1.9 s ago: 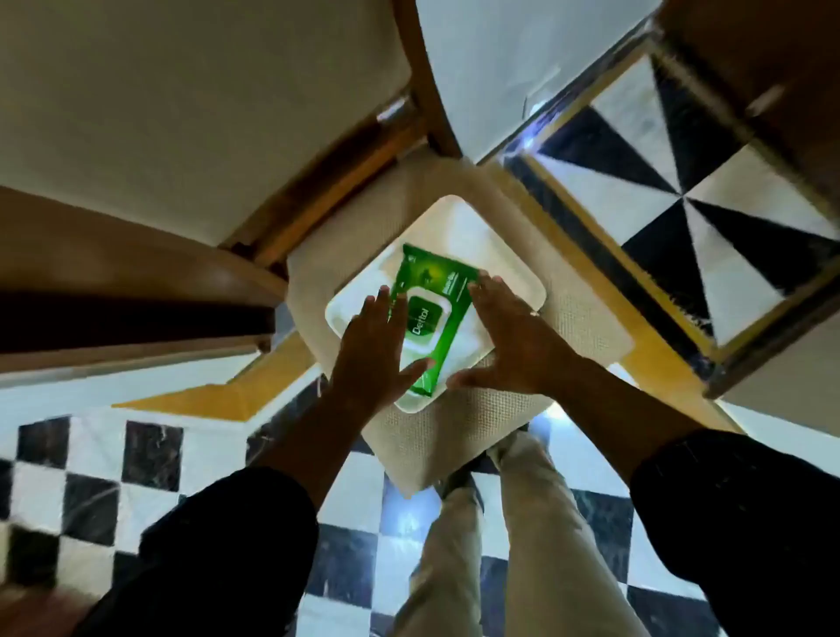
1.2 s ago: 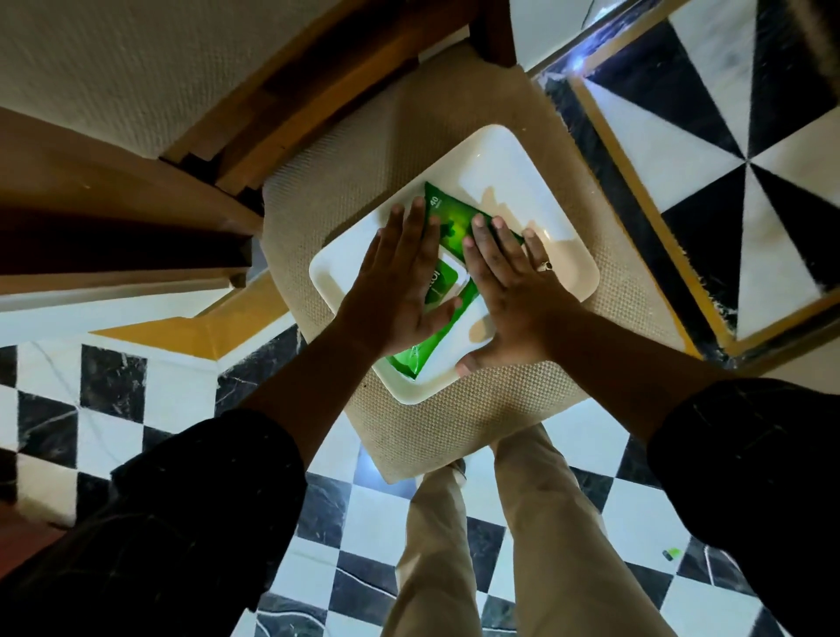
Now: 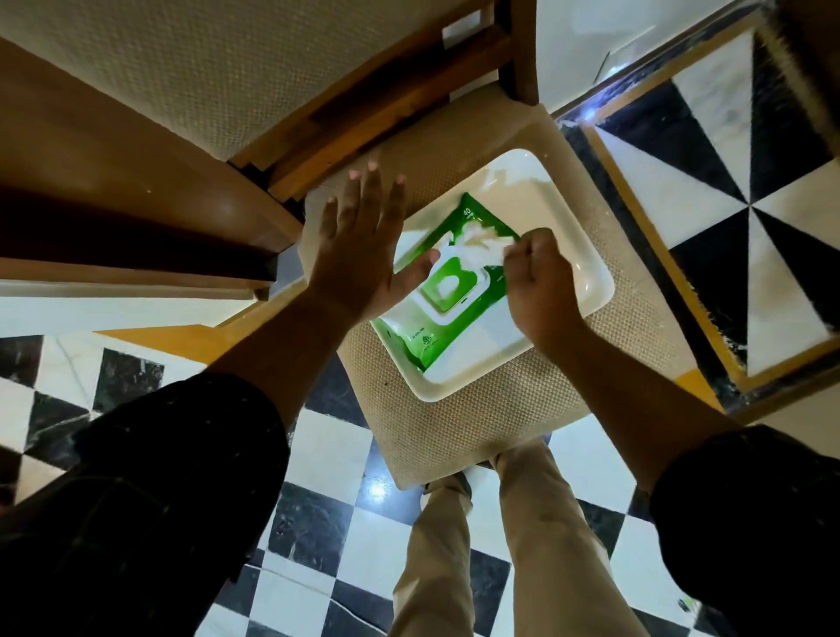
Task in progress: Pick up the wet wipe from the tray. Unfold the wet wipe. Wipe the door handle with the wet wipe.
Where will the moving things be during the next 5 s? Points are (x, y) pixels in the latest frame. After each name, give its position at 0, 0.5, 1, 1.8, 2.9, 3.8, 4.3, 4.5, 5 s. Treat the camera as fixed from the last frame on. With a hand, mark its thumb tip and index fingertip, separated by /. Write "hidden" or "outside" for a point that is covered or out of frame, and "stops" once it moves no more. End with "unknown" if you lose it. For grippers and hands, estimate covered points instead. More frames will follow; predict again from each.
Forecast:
white wet wipe: (480, 246) (548, 231) (684, 355) hidden hidden hidden hidden hidden hidden
green Dettol wipes pack with flip lid: (448, 282) (454, 278) (446, 316) (446, 316) hidden hidden hidden hidden hidden
left hand: (434, 249)/(394, 179) (472, 313)/(431, 213) (668, 347)/(661, 354) unknown
right hand: (513, 247)/(514, 256) (567, 250)/(566, 260) (621, 399)/(644, 419) unknown

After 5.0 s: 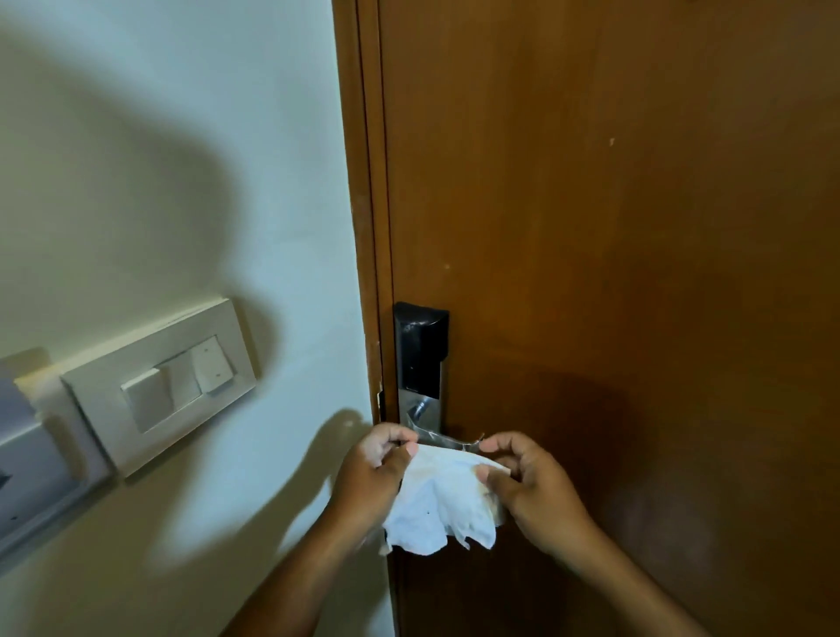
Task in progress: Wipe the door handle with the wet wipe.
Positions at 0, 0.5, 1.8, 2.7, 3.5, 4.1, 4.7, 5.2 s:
white wet wipe: (441, 498) (443, 456) (463, 454) (437, 447) (475, 456) (438, 424) (441, 431) (455, 454)
left hand: (411, 445)/(420, 442) (420, 422)/(431, 408) (498, 283)/(441, 212) stops
right hand: (480, 467)/(479, 462) (482, 432)/(463, 421) (467, 455)/(446, 439) (443, 462)/(423, 429) (509, 447)/(485, 425) (423, 439)/(450, 452) (449, 453)/(469, 446) (457, 466)/(448, 433)

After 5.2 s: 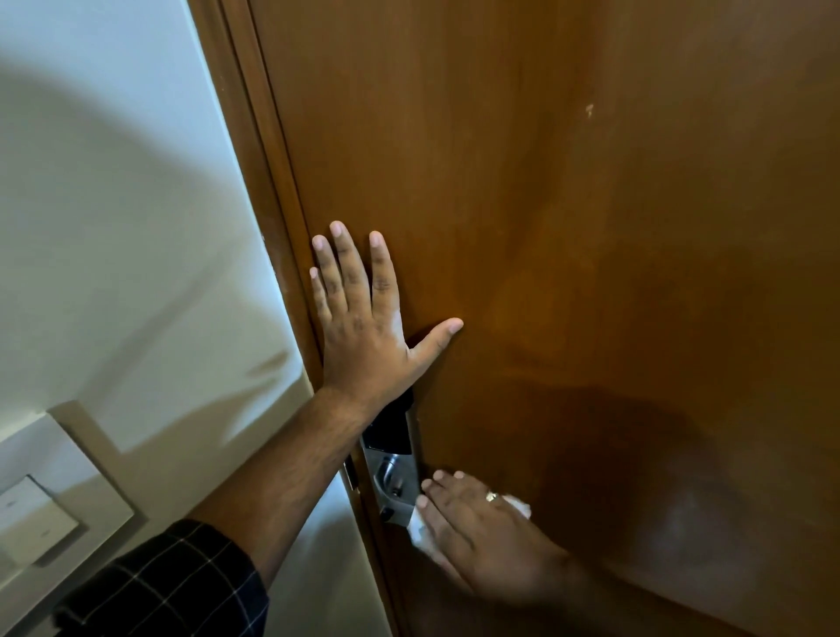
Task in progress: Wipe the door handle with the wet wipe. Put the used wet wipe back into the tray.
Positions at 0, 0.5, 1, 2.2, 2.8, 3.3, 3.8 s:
white wet wipe: (436, 528) (413, 481) (445, 526) (417, 623) outside outside hidden
left hand: (453, 310)/(370, 232) (454, 310)/(369, 231) (454, 311)/(371, 233) (427, 389)/(388, 313) outside outside unknown
right hand: (440, 545)/(425, 500) (365, 495)/(350, 461) (480, 516)/(449, 493) (441, 619)/(398, 554) outside outside unknown

